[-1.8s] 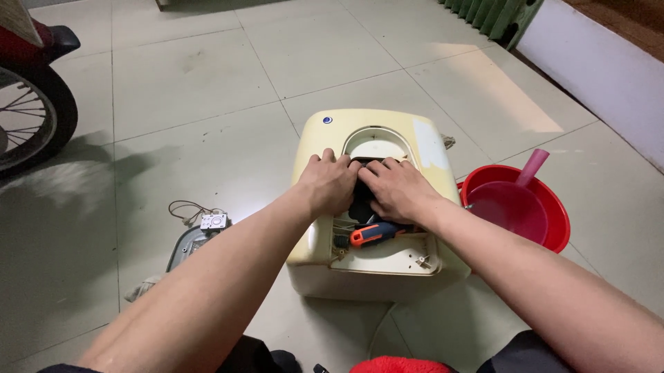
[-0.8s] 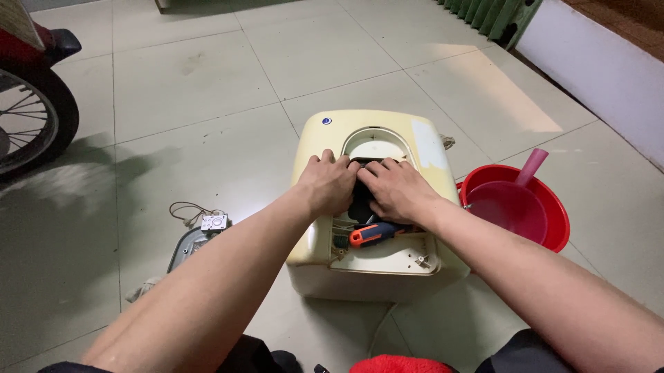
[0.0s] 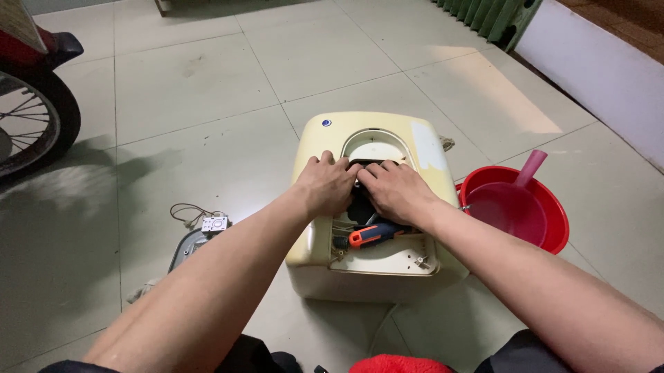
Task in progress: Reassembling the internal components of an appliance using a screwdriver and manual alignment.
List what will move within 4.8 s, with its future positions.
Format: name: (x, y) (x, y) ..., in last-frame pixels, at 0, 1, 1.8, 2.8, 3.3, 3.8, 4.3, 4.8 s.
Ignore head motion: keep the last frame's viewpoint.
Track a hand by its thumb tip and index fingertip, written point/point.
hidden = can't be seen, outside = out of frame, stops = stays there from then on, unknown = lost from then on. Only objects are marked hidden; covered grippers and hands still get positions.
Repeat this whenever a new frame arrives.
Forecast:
oval heating element with black gasket: (359, 180) (361, 177) (366, 174) stops
left hand: (344, 192)/(347, 175) (345, 189)/(345, 174) (338, 181)/(348, 172) (311, 207)/(324, 191) (322, 142)/(326, 135) (355, 152)/(359, 148) (352, 184)/(349, 179) (345, 172)/(342, 169)
right hand: (374, 193)/(369, 176) (380, 190)/(372, 178) (387, 193)/(373, 176) (384, 201)/(374, 180) (382, 199)/(383, 185) (381, 175)/(386, 171) (369, 173)/(377, 172) (393, 164)/(394, 152)

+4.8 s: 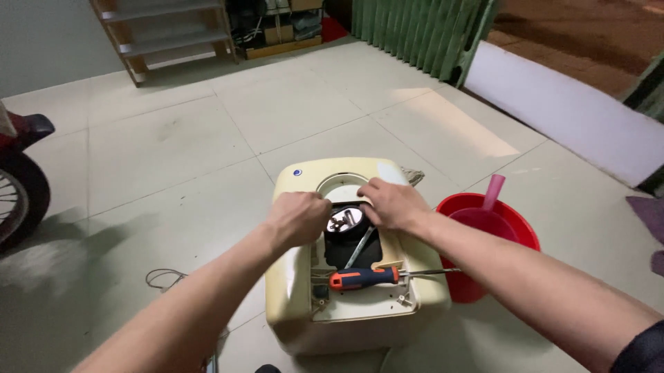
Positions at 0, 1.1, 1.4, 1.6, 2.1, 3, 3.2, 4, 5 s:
orange and dark blue screwdriver: (382, 276) (389, 271) (367, 228) (334, 188) (338, 184) (341, 146) (339, 136) (335, 152) (347, 156)
left hand: (321, 222)/(317, 219) (377, 284)/(371, 266) (349, 247)/(349, 240) (331, 210)/(329, 197) (333, 202)/(329, 185) (344, 155)/(334, 123) (345, 143)/(326, 115) (343, 142)/(330, 103) (357, 160)/(353, 129)
right hand: (365, 207)/(365, 196) (525, 229)/(527, 226) (459, 190)/(458, 179) (404, 204)/(403, 190) (362, 220)/(367, 215) (345, 218)/(347, 213) (351, 196)/(359, 184) (345, 194)/(341, 191) (347, 223)/(355, 216)

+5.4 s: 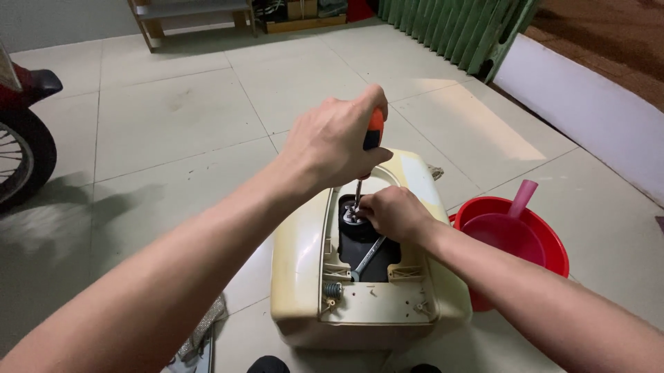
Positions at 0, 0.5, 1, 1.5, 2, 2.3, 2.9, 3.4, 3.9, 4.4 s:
orange and dark blue screwdriver: (370, 143) (351, 134) (306, 233) (323, 249) (323, 231) (318, 230) (320, 229) (308, 222) (306, 225) (311, 248)
oval heating element with black gasket: (355, 216) (370, 206) (367, 210) (378, 203) (382, 202) (381, 203) (371, 187) (371, 194) (367, 192) (377, 187)
left hand: (380, 150)/(378, 114) (361, 101)/(339, 64) (352, 204)/(353, 199) (377, 229)/(362, 201) (383, 220)/(373, 181) (375, 216)/(366, 195) (377, 192)/(358, 193) (372, 175)/(357, 191) (363, 173)/(355, 190) (370, 191)/(359, 210)
right hand: (363, 215)/(368, 214) (378, 199)/(379, 195) (371, 205)/(375, 201) (375, 216)/(376, 209) (381, 198)/(379, 174) (388, 193)/(384, 166) (380, 174)/(389, 162) (385, 169)/(383, 163) (379, 198)/(379, 193) (386, 191)/(387, 185)

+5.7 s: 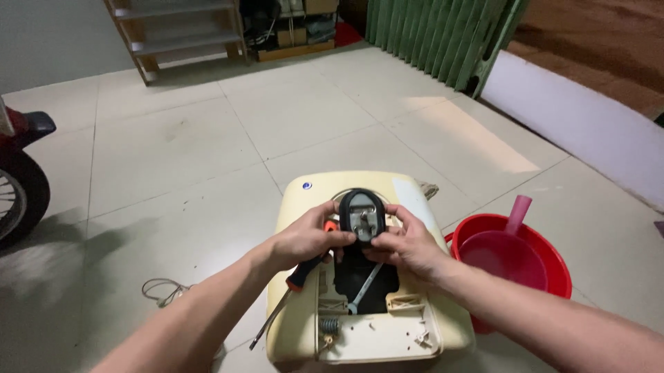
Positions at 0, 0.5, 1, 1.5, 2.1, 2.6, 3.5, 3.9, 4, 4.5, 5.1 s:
orange and dark blue screwdriver: (297, 279) (295, 278) (294, 275) (296, 280) (299, 276) (292, 266) (295, 280) hidden hidden hidden hidden
oval heating element with black gasket: (362, 218) (363, 220) (365, 228) (365, 234) (362, 232) (364, 234) (357, 234) (355, 238) (355, 237) (354, 240) (365, 248)
left hand: (356, 238)/(350, 221) (352, 245)/(349, 225) (354, 249)/(352, 228) (355, 254)/(348, 234) (353, 254)/(340, 218) (342, 223)/(341, 219) (348, 243)/(344, 229) (344, 250)/(344, 219) (344, 249)/(344, 219) (339, 249)/(335, 227) (343, 260)/(343, 231)
right hand: (374, 241)/(378, 209) (377, 247)/(374, 217) (377, 220)/(374, 196) (375, 237)/(366, 212) (370, 233)/(362, 212) (374, 235)/(369, 209) (368, 228)/(361, 203) (365, 236)/(355, 210) (365, 235)/(354, 209) (363, 237)/(349, 216) (375, 245)/(362, 222)

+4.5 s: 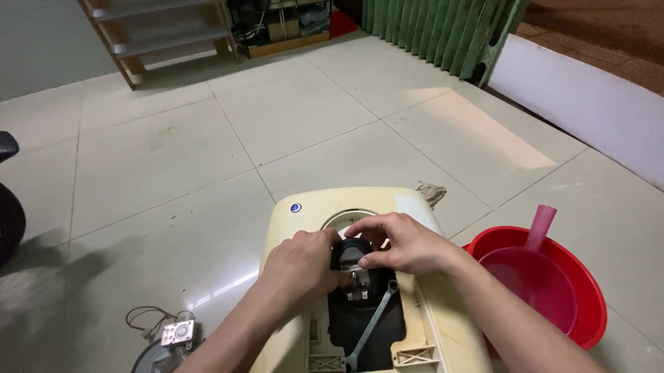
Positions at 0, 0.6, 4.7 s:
oval heating element with black gasket: (355, 269) (368, 277) hidden
left hand: (339, 281)/(333, 254) (344, 291)/(342, 258) outside
right hand: (365, 267)/(349, 240) (379, 275)/(363, 249) unknown

